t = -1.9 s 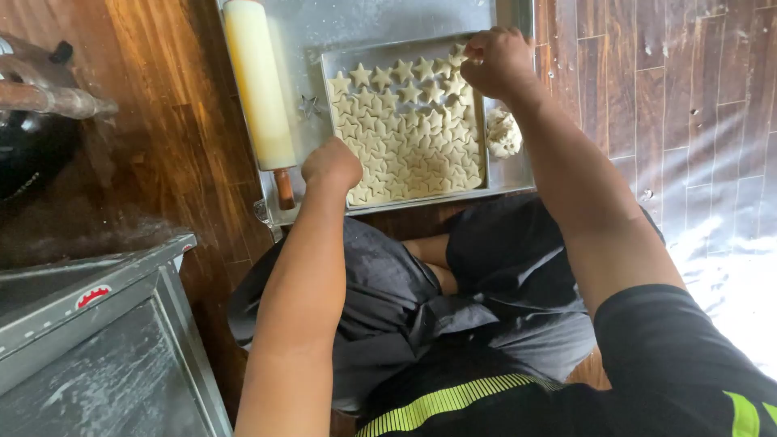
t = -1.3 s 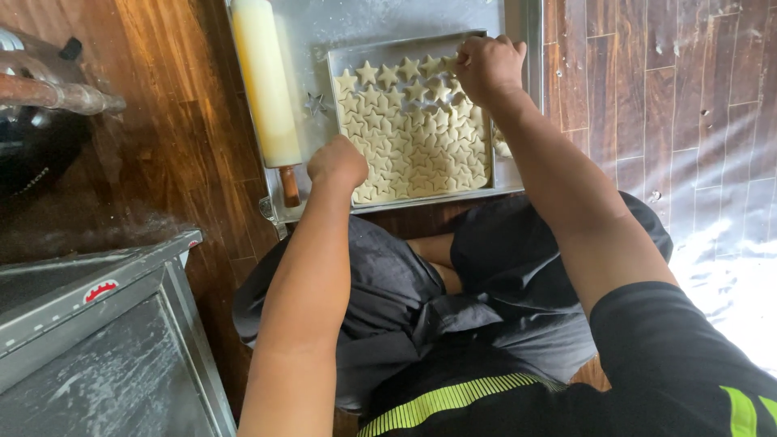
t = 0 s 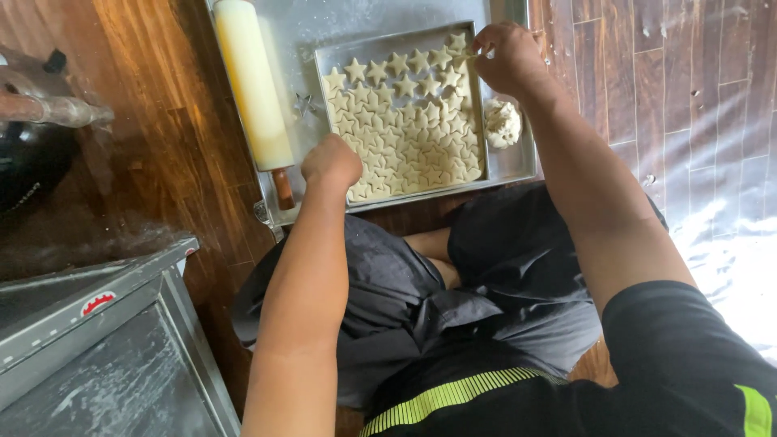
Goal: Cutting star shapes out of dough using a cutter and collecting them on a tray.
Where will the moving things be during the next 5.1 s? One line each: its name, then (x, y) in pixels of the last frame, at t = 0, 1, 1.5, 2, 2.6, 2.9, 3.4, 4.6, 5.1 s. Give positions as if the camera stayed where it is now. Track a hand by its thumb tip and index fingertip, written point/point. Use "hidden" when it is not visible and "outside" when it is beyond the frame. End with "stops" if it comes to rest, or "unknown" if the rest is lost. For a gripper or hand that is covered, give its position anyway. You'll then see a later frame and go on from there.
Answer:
right hand: (487, 59)/(476, 56) (453, 47)/(454, 46) (459, 41)/(458, 48) (458, 48)/(461, 53) (457, 58)/(455, 46) (452, 51)/(455, 50) (469, 59)/(471, 50) (477, 60)/(474, 49) (461, 56)/(468, 64)

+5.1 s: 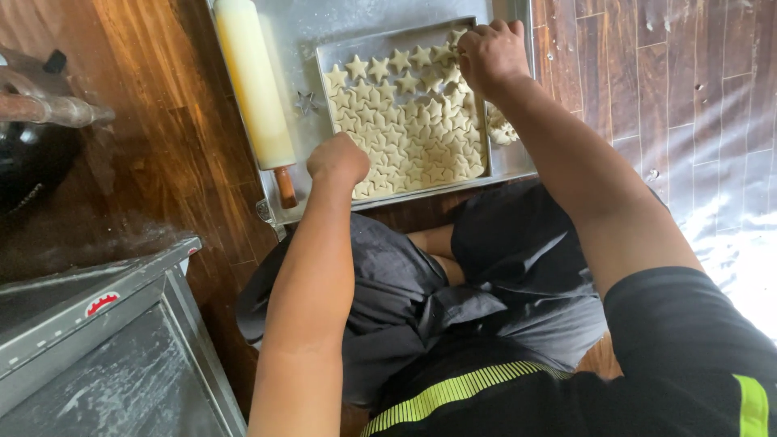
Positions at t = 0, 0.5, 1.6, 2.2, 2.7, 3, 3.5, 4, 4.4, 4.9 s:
left hand: (350, 161)/(346, 161) (349, 160)/(346, 160) (348, 163)/(345, 167) (338, 164)/(332, 154) stops
right hand: (462, 50)/(470, 58) (478, 53)/(474, 56) (483, 56)/(478, 47) (484, 68)/(478, 60) (490, 75)/(482, 65) (475, 69)/(461, 60) (472, 67)/(469, 63) (498, 62)/(486, 63) (478, 66)/(484, 48) (463, 58)/(477, 48)

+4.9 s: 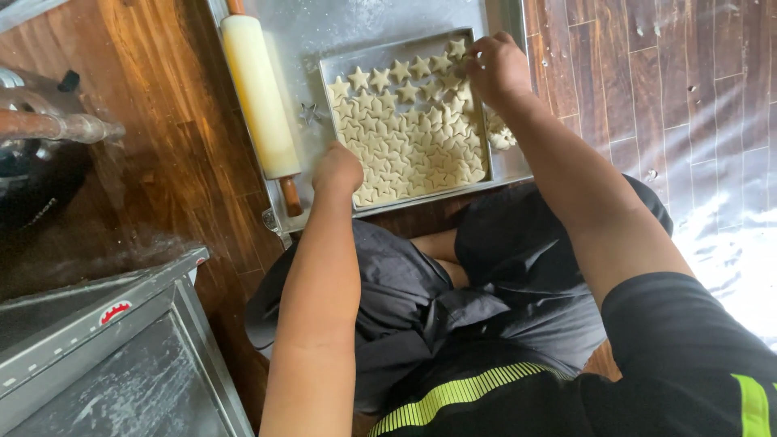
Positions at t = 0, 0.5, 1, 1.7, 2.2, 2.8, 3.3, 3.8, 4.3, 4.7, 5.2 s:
left hand: (344, 168)/(335, 158) (345, 168)/(336, 159) (343, 167)/(336, 161) (345, 165)/(334, 157) (353, 156)/(345, 151) (428, 189)/(428, 188) (428, 191)/(428, 190) (429, 189)/(429, 188) (426, 187)/(425, 189) (427, 200)/(426, 193) (441, 194)/(435, 185)
right hand: (458, 65)/(472, 56) (456, 69)/(483, 67) (484, 65)/(476, 54) (484, 83)/(472, 78) (481, 82)/(454, 57) (479, 92)/(470, 71) (490, 91)/(491, 74) (472, 93)/(482, 78) (487, 102)/(474, 79) (471, 84)/(470, 74) (469, 87)/(469, 91)

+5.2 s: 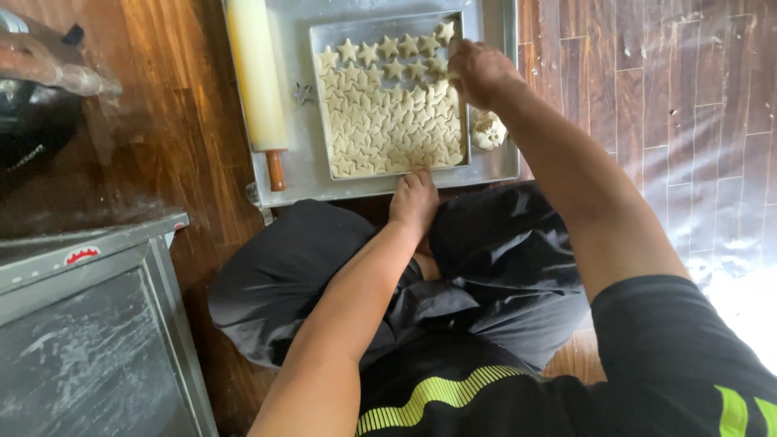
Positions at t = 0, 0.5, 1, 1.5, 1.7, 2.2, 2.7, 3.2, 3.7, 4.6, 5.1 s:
strip of scrap dough: (453, 76) (448, 68) (452, 62) (458, 56) (465, 59) (463, 63) (453, 86) (453, 92) (452, 99) (458, 99) (461, 99)
right hand: (459, 77)/(459, 82) (449, 77)/(451, 65) (456, 69)/(455, 55) (457, 59)/(462, 50) (468, 60)/(478, 43) (468, 68)/(458, 50) (475, 90)/(468, 79) (475, 90)/(475, 77) (457, 103)/(465, 97) (466, 101)/(465, 93) (463, 105)/(471, 102)

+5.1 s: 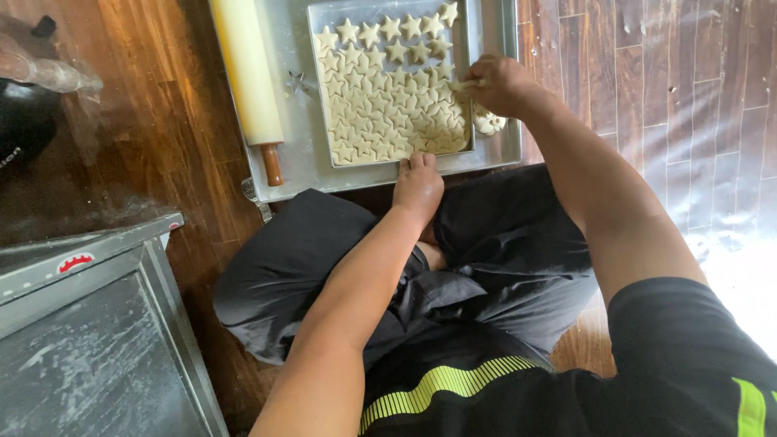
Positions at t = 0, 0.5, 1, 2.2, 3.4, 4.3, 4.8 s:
strip of scrap dough: (463, 86) (459, 78) (464, 71) (462, 80) (462, 82) (455, 79) (452, 73)
right hand: (464, 92)/(472, 89) (458, 88)/(465, 82) (459, 77)/(466, 57) (457, 77)/(474, 83) (461, 82)/(464, 75) (467, 98)/(458, 67) (467, 86)/(478, 80)

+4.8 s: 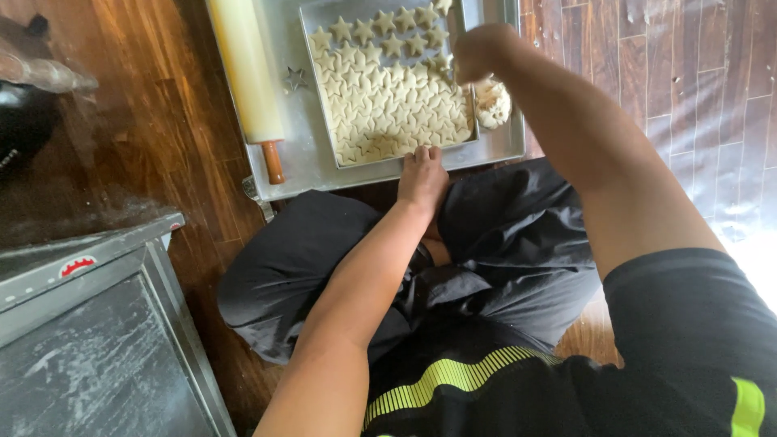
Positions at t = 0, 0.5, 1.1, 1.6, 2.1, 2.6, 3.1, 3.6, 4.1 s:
metal star cutter: (295, 80) (295, 80) (295, 80) (295, 80) (295, 80) (313, 73) (334, 65) hidden hidden
strip of scrap dough: (453, 66) (459, 69) (468, 54) (484, 66) (482, 57) (482, 57) (470, 44) stops
left hand: (434, 168)/(428, 159) (432, 169)/(426, 162) (432, 170)/(427, 162) (430, 180)/(431, 160) (408, 141)/(407, 142) (280, 86)/(281, 80) (329, 81)/(336, 63) (442, 105)/(444, 85) (448, 104)/(451, 80)
right hand: (468, 79)/(480, 72) (472, 75)/(468, 58) (481, 57)/(481, 10) (511, 43)/(498, 2) (507, 38)/(509, 15) (507, 68)/(523, 28) (481, 51)/(471, 19) (476, 58)/(465, 27) (473, 57)/(464, 25)

